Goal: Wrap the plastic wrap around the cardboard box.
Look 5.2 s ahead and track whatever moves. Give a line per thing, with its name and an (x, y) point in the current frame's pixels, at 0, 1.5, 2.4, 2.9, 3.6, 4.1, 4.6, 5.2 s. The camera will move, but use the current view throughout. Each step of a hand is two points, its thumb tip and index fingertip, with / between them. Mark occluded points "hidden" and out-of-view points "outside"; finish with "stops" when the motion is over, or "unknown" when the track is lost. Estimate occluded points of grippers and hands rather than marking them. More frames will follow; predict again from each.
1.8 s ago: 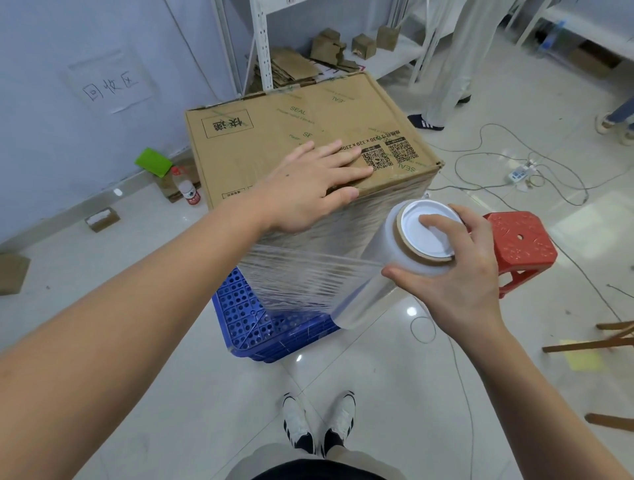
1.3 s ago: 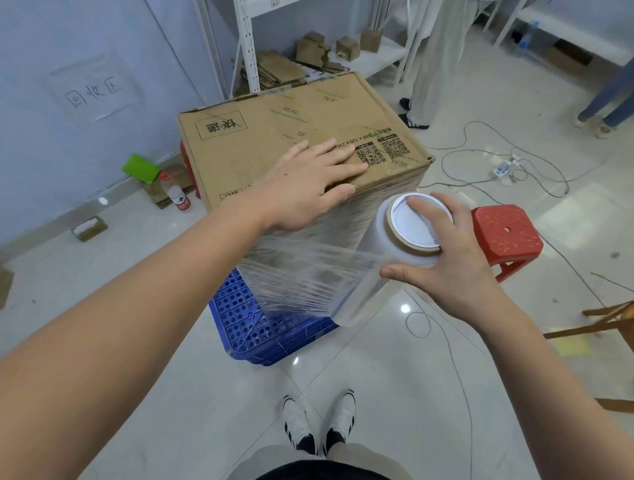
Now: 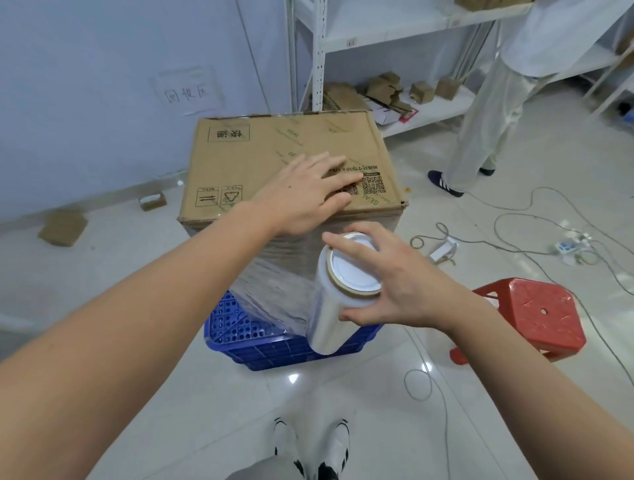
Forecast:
roll of clear plastic wrap: (344, 292) (368, 283) (375, 281) (377, 287) (394, 271) (404, 270) (421, 273) (433, 273)
left hand: (348, 193)/(360, 172) (349, 193)/(363, 171) (379, 190)/(389, 172) (377, 189)/(388, 171) (377, 188)/(390, 171) (381, 190)/(393, 173) (407, 184)/(399, 161) (405, 184)/(401, 168)
right hand: (342, 316)/(327, 234) (387, 304)/(367, 225) (383, 301)/(409, 218) (387, 300)/(409, 220) (396, 277)/(427, 205) (416, 290)/(427, 204) (436, 304)/(415, 221) (438, 293)/(442, 217)

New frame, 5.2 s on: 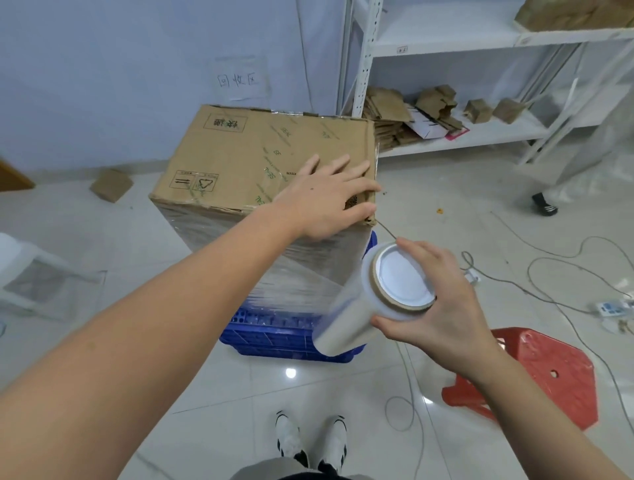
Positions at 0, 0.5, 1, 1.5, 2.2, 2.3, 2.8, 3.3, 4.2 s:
roll of clear plastic wrap: (374, 300) (383, 286) (384, 277) (402, 274) (424, 246) (423, 243) (417, 236) (420, 235) (430, 201)
left hand: (374, 202)/(380, 185) (373, 200)/(379, 184) (375, 197)/(379, 185) (377, 197)/(378, 155) (377, 197)/(377, 158) (378, 197)/(377, 158) (379, 187)/(377, 158) (376, 174)/(369, 140) (375, 158)/(359, 136)
right hand: (377, 322)/(396, 244) (379, 298)/(413, 225) (396, 297)/(405, 216) (404, 296)/(412, 235) (417, 265)/(433, 208) (415, 259)/(431, 203) (432, 252)/(427, 191) (434, 255)/(419, 188) (430, 220)/(440, 166)

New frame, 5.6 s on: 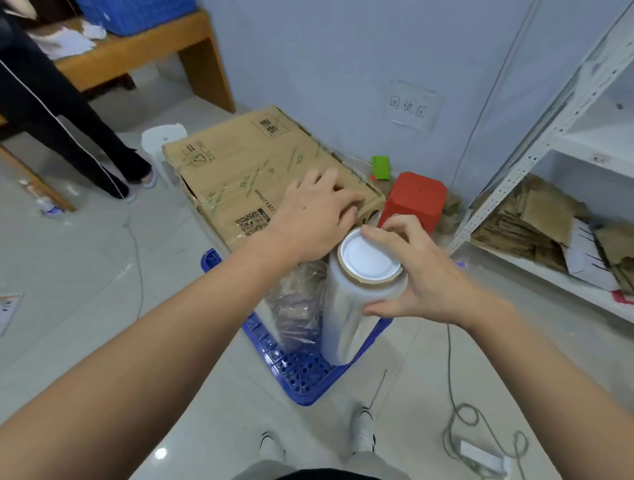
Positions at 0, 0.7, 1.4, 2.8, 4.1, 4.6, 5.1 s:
roll of clear plastic wrap: (357, 295) (389, 284) (386, 272) (416, 262) (420, 241) (426, 239) (431, 234)
left hand: (354, 205)/(361, 193) (356, 205)/(355, 177) (355, 205)/(355, 176) (372, 187)/(359, 161) (381, 178)/(355, 176) (377, 181)/(348, 159) (379, 180)/(352, 162)
right hand: (364, 309)/(363, 227) (387, 294)/(393, 241) (385, 275)/(396, 204) (426, 276)/(402, 216) (442, 246)/(401, 186) (448, 249)/(404, 193) (442, 241)/(404, 204)

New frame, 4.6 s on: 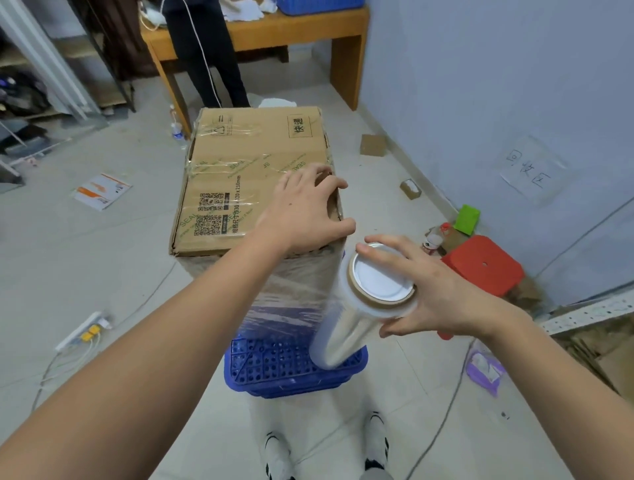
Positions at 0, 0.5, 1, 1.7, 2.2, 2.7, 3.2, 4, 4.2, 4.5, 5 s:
roll of clear plastic wrap: (359, 305) (372, 303) (380, 290) (385, 274) (386, 277) (381, 284) (404, 250) (397, 240) (395, 245) (389, 246) (399, 217)
left hand: (351, 221)/(344, 187) (356, 221)/(348, 191) (346, 210)/(345, 191) (347, 209)/(345, 191) (347, 204)/(346, 189) (348, 210)/(335, 165) (351, 209)/(330, 164) (339, 188)/(328, 158) (340, 178)/(331, 151) stops
right hand: (381, 330)/(358, 245) (386, 318)/(357, 257) (384, 309)/(376, 244) (385, 296)/(377, 228) (404, 290)/(370, 215) (400, 299)/(378, 238) (407, 264)/(418, 214) (410, 255)/(369, 197) (415, 251)/(367, 207) (402, 251)/(356, 209) (410, 218)/(370, 174)

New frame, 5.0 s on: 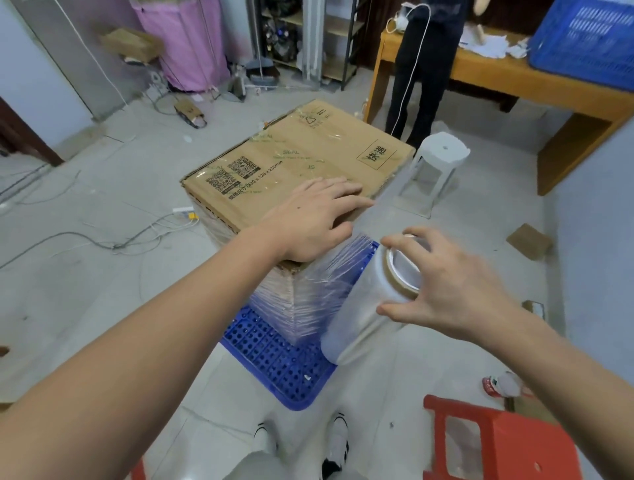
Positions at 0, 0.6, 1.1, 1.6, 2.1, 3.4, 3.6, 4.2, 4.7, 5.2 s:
roll of clear plastic wrap: (372, 300) (375, 272) (374, 269) (375, 268) (375, 268) (411, 264) (420, 264) (415, 263) (419, 249) (416, 238)
left hand: (351, 222)/(371, 198) (352, 225)/(371, 197) (364, 205)/(376, 183) (367, 192)/(377, 179) (367, 191)/(375, 182) (384, 189)/(378, 163) (384, 191)/(382, 164) (387, 177)/(381, 162) stops
right hand: (380, 309)/(383, 238) (376, 280)/(380, 208) (370, 271)/(385, 205) (371, 273)/(401, 218) (371, 274)/(403, 220) (415, 285)/(425, 224) (421, 283)/(414, 213) (415, 283)/(412, 224) (410, 264)/(424, 221) (412, 255)/(418, 200)

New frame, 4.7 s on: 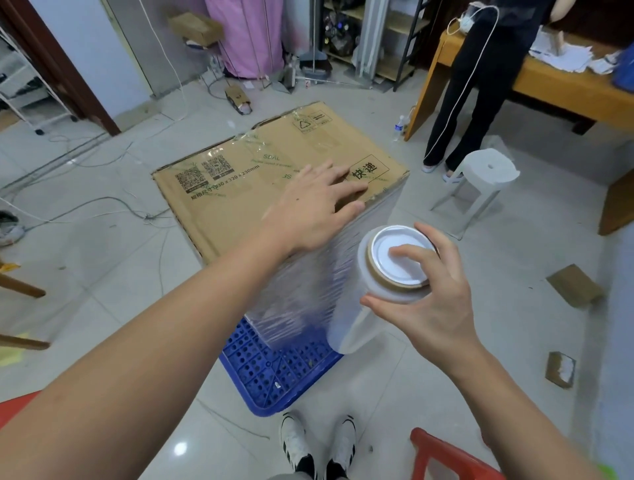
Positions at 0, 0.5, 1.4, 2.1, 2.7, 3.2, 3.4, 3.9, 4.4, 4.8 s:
roll of clear plastic wrap: (377, 287) (378, 274) (394, 275) (418, 247) (415, 247) (425, 242) (434, 240) (435, 238) (444, 223) (439, 220)
left hand: (361, 199)/(367, 179) (361, 197)/(366, 179) (382, 196)/(381, 159) (377, 205)/(381, 169) (393, 160)/(384, 144) (393, 167)/(389, 142) (392, 169)/(384, 140) stops
right hand: (366, 302)/(389, 257) (366, 293)/(392, 231) (393, 300)/(389, 235) (416, 273)/(426, 220) (434, 262)/(414, 205) (437, 267)/(426, 205) (444, 272)/(428, 207) (442, 264)/(432, 204) (443, 251)/(455, 191) (441, 246)/(442, 182)

